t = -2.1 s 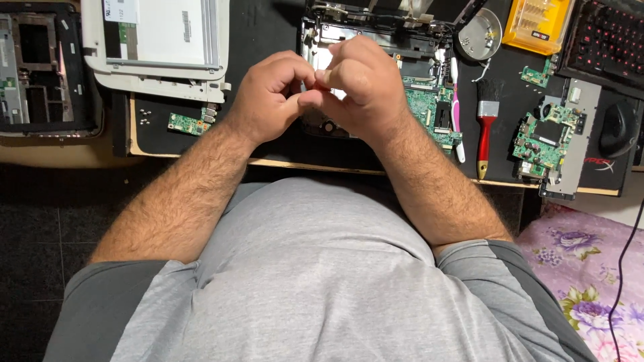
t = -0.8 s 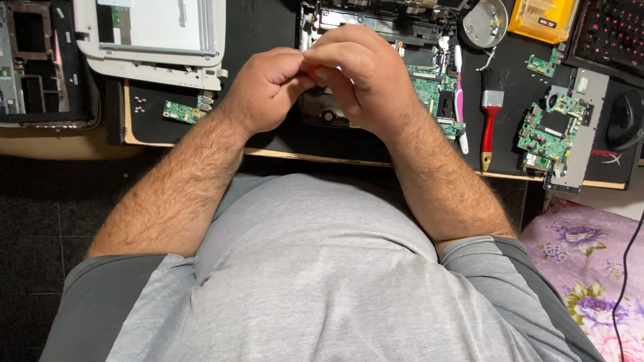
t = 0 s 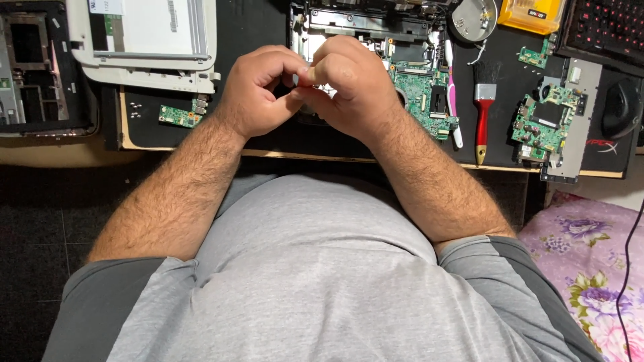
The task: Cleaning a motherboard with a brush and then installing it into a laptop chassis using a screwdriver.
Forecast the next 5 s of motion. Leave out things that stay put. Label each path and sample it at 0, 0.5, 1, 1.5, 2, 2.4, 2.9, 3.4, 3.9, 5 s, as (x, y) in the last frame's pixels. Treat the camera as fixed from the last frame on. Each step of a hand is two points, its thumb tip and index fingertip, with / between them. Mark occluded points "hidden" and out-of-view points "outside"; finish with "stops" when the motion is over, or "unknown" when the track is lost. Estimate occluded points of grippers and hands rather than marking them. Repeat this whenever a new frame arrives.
green laptop motherboard: (423, 97) (423, 97) (423, 97) (423, 97) (413, 97) (425, 97) (353, 81) (338, 77) (346, 79) (341, 73)
orange-red screwdriver: hidden hidden hidden hidden hidden hidden (408, 104) (387, 105) (413, 78) (414, 66)
left hand: (313, 89)/(309, 81) (315, 83)/(307, 81) (316, 97)/(310, 78) (316, 93)/(314, 79) (323, 114)/(338, 88) (318, 101)/(330, 81) (308, 86)/(314, 72) (324, 112)/(319, 72) (321, 124)/(326, 87) (315, 106)/(317, 80)
right hand: (292, 86)/(317, 78) (293, 76)/(306, 74) (327, 90)/(325, 79) (443, 140)/(460, 109) (425, 145)/(432, 109) (438, 145)/(441, 112) (382, 125)/(382, 92) (363, 124)/(364, 90) (387, 83)/(387, 60) (386, 77)/(387, 70)

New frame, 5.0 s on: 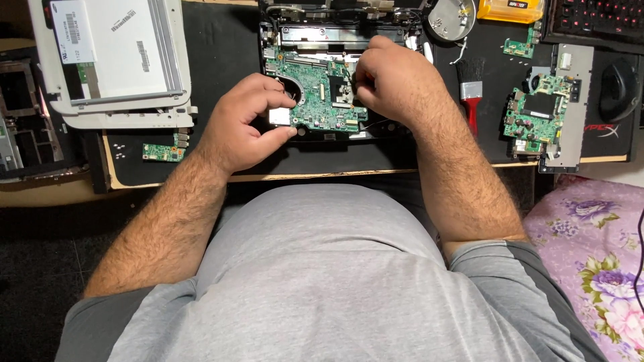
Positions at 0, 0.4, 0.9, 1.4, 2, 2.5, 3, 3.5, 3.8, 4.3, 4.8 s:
green laptop motherboard: (315, 95) (319, 91) (319, 91) (319, 79) (319, 80) (314, 84) (317, 82) (317, 70) (315, 70) (310, 77) (312, 78)
orange-red screwdriver: (392, 76) (392, 72) (385, 96) (384, 88) (389, 88) (377, 101) (381, 95) (387, 82) (384, 80) hidden hidden
left hand: (294, 129)/(293, 103) (298, 127)/(296, 101) (302, 135)/(302, 107) (304, 138)/(302, 107) (297, 128)/(299, 99) (293, 127)/(291, 85) (300, 131)/(295, 84) (301, 126)/(294, 88) (299, 122)/(290, 89) (286, 117)/(279, 74) (284, 114)/(285, 95)
right hand: (366, 88)/(366, 81) (387, 80)/(383, 72) (358, 125)/(355, 95) (365, 117)/(364, 83) (363, 118)/(361, 80) (349, 131)/(352, 92) (361, 116)/(362, 80) (366, 98)/(362, 63) (363, 97)/(361, 63) (348, 123)/(354, 79) (364, 95)/(362, 68)

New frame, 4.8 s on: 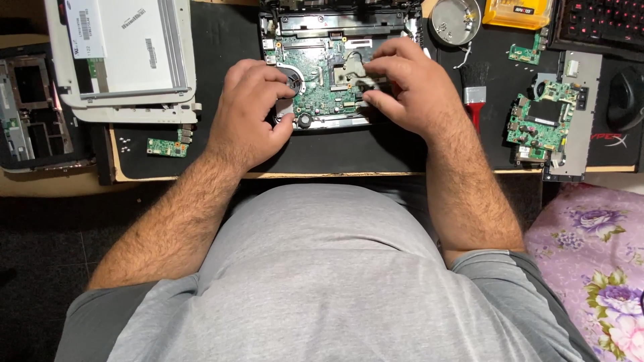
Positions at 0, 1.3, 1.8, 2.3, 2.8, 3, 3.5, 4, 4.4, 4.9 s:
orange-red screwdriver: hidden hidden hidden hidden hidden hidden (477, 132) (486, 138) (561, 132) (484, 136)
pink and white toothbrush: (429, 59) (429, 59) (429, 59) (452, 94) (453, 90) (452, 92) (446, 103) stops
left hand: (288, 112)/(290, 93) (287, 109)/(293, 96) (277, 114)/(295, 93) (280, 130)/(297, 109) (288, 136)/(298, 111) (290, 137)/(299, 112) (296, 132)/(296, 109) (289, 123)/(291, 106) (283, 123)/(280, 94) (295, 147)/(279, 129)
right hand: (368, 96)/(367, 69) (401, 110)/(399, 103) (395, 134)/(399, 129) (439, 143)/(433, 125) (435, 129)/(434, 119) (437, 130)/(437, 119) (466, 127)/(459, 120) (517, 125)/(519, 119) (598, 128)/(602, 124) (465, 137)/(481, 116)

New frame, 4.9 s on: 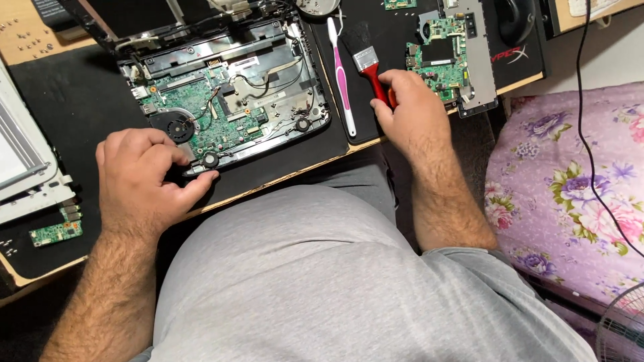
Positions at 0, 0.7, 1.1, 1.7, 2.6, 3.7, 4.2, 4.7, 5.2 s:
orange-red screwdriver: (391, 98) (391, 94) (355, 100) (370, 94) (336, 99) (340, 97) (345, 91) (349, 89) (346, 113)
pink and white toothbrush: (341, 80) (341, 80) (341, 66) (361, 60) (364, 47) stops
red-handled paintbrush: (371, 71) (380, 65) (384, 60) stops
left hand: (211, 175)/(184, 164) (212, 177)/(177, 179) (212, 178)/(177, 180) (214, 179)/(182, 176) (218, 176)/(192, 150) (34, 51)/(29, 62) (24, 50)/(23, 62) (185, 142)/(183, 153) (200, 182)/(194, 190)
right hand: (374, 105)/(382, 79) (381, 97)/(389, 90) (344, 103)/(347, 84) (363, 99)/(362, 81) (336, 99)/(346, 82) (351, 85)/(359, 80) (359, 73)/(362, 73) (352, 91)/(370, 76) (341, 115)/(358, 112)

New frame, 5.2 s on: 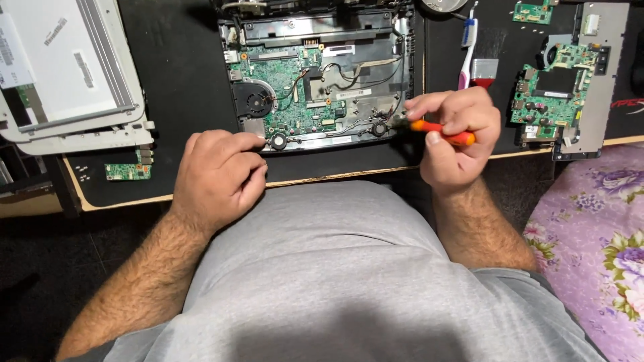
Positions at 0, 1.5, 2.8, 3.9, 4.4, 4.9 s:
green laptop motherboard: (288, 92) (283, 100) (265, 117) (282, 109) (279, 110) (298, 133)
open black laptop chassis: (318, 82) (311, 94) (297, 105) (312, 100) (309, 99) (327, 116)
orange-red screwdriver: (435, 130) (424, 133) (450, 127) (599, 99) (476, 87) (424, 132)
pink and white toothbrush: (466, 70) (466, 70) (466, 70) (595, 68) (461, 64) (430, 88)
red-handled paintbrush: (484, 79) (484, 79) (484, 79) (572, 78) (474, 66) (460, 89)
left hand: (266, 160)/(258, 166) (223, 85)/(224, 90) (218, 106)/(220, 108) (229, 112)/(231, 114) (231, 122)/(231, 125) (228, 133)/(231, 135)
right hand: (430, 130)/(448, 131) (404, 128)/(409, 104) (434, 121)/(438, 103) (564, 93)/(587, 91) (457, 94)/(475, 89) (411, 132)/(420, 108)

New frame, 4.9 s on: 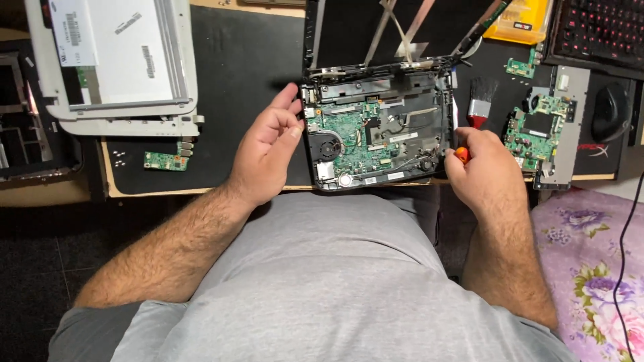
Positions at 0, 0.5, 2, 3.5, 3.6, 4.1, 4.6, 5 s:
green laptop motherboard: (348, 141) (357, 137) (296, 186) (363, 132) stops
open black laptop chassis: (378, 129) (387, 131) (336, 171) (396, 125) stops
orange-red screwdriver: (461, 154) (467, 158) (426, 202) (552, 148) (606, 159) (597, 182) (500, 228) (464, 236)
left hand: (297, 131)/(299, 133) (286, 170)/(289, 174) (212, 201)/(217, 218) (308, 151)/(304, 149) (310, 149)/(305, 148) (305, 142)/(302, 141) (364, 188)/(362, 189) (377, 210)/(375, 211)
right hand: (450, 153)/(458, 132) (456, 160)/(462, 138) (403, 208)/(412, 154) (575, 123)/(564, 107) outside/(629, 133) outside/(616, 166) (542, 250)/(524, 226) (491, 266)/(481, 242)

